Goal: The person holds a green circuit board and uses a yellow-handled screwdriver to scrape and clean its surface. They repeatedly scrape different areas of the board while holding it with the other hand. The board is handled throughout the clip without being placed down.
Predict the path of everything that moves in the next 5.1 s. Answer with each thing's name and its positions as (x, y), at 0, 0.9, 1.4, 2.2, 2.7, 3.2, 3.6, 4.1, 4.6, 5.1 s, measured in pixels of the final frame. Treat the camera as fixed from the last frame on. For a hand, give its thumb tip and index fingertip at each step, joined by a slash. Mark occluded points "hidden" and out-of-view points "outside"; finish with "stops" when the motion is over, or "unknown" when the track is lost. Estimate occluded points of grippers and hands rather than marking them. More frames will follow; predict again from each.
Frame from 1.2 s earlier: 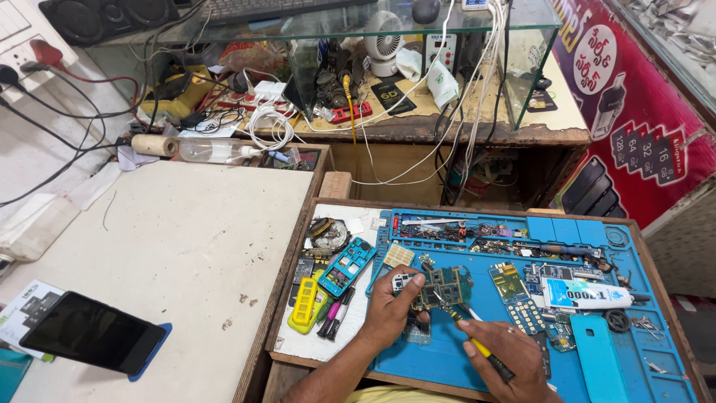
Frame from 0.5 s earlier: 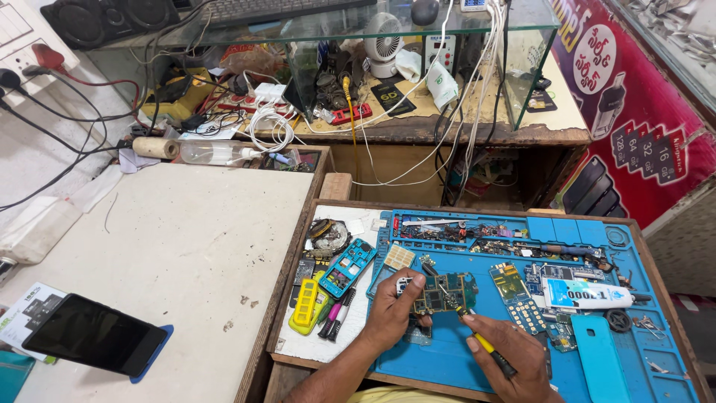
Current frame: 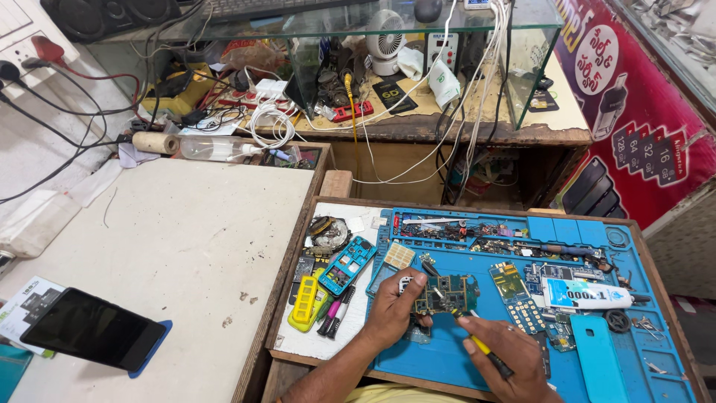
green circuit board: (442, 293) (440, 291) (439, 291) (439, 299) (439, 297) (435, 293) (421, 279) (422, 280) (428, 283) (418, 276)
yellow-handled screwdriver: (474, 338) (463, 351) (469, 346) (467, 345) (463, 345) (476, 336) (468, 346) (471, 348) (480, 333) (473, 344)
left hand: (421, 278)/(430, 290) (418, 273)/(427, 290) (416, 275)/(424, 289) (418, 281)/(429, 294) (416, 279)/(428, 292) (412, 277)/(421, 289) (394, 266)/(408, 278) (396, 266)/(410, 276) (410, 274)/(415, 280) (401, 266)/(407, 274)
right hand: (470, 344)/(466, 321) (458, 356)/(450, 332) (463, 351)/(456, 329) (462, 350)/(457, 327) (458, 352)/(452, 327) (471, 339)/(468, 316) (463, 348)/(457, 328) (467, 350)/(461, 328) (472, 337)/(470, 312) (468, 346)/(464, 325)

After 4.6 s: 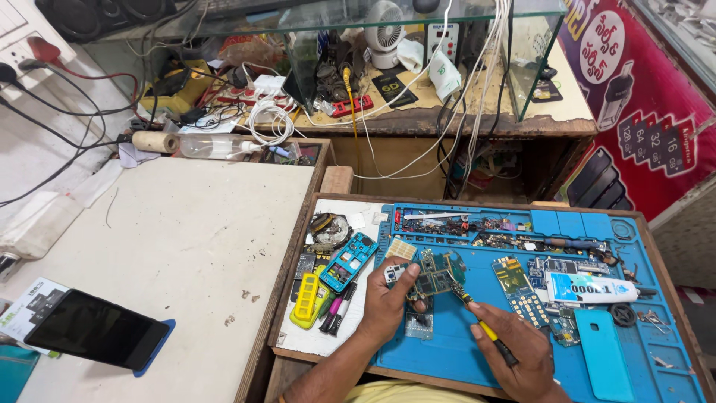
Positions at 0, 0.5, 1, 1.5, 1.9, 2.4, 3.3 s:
green circuit board: (432, 275) (422, 269) (423, 269) (432, 272) (430, 273) (422, 268) (421, 265)
yellow-handled screwdriver: (484, 326) (477, 337) (475, 340) (475, 335) (492, 320) (495, 320) (484, 334)
left hand: (414, 267)/(419, 273) (405, 259)/(410, 267) (406, 260)/(412, 268) (416, 265)/(421, 272) (414, 266)/(419, 272) (405, 261)/(412, 268) (403, 257)/(410, 264)
right hand: (477, 330)/(475, 305) (472, 339)/(469, 318) (467, 342)/(463, 318) (466, 337)/(464, 311) (488, 326)/(482, 304) (491, 326)/(487, 302) (479, 338)/(476, 317)

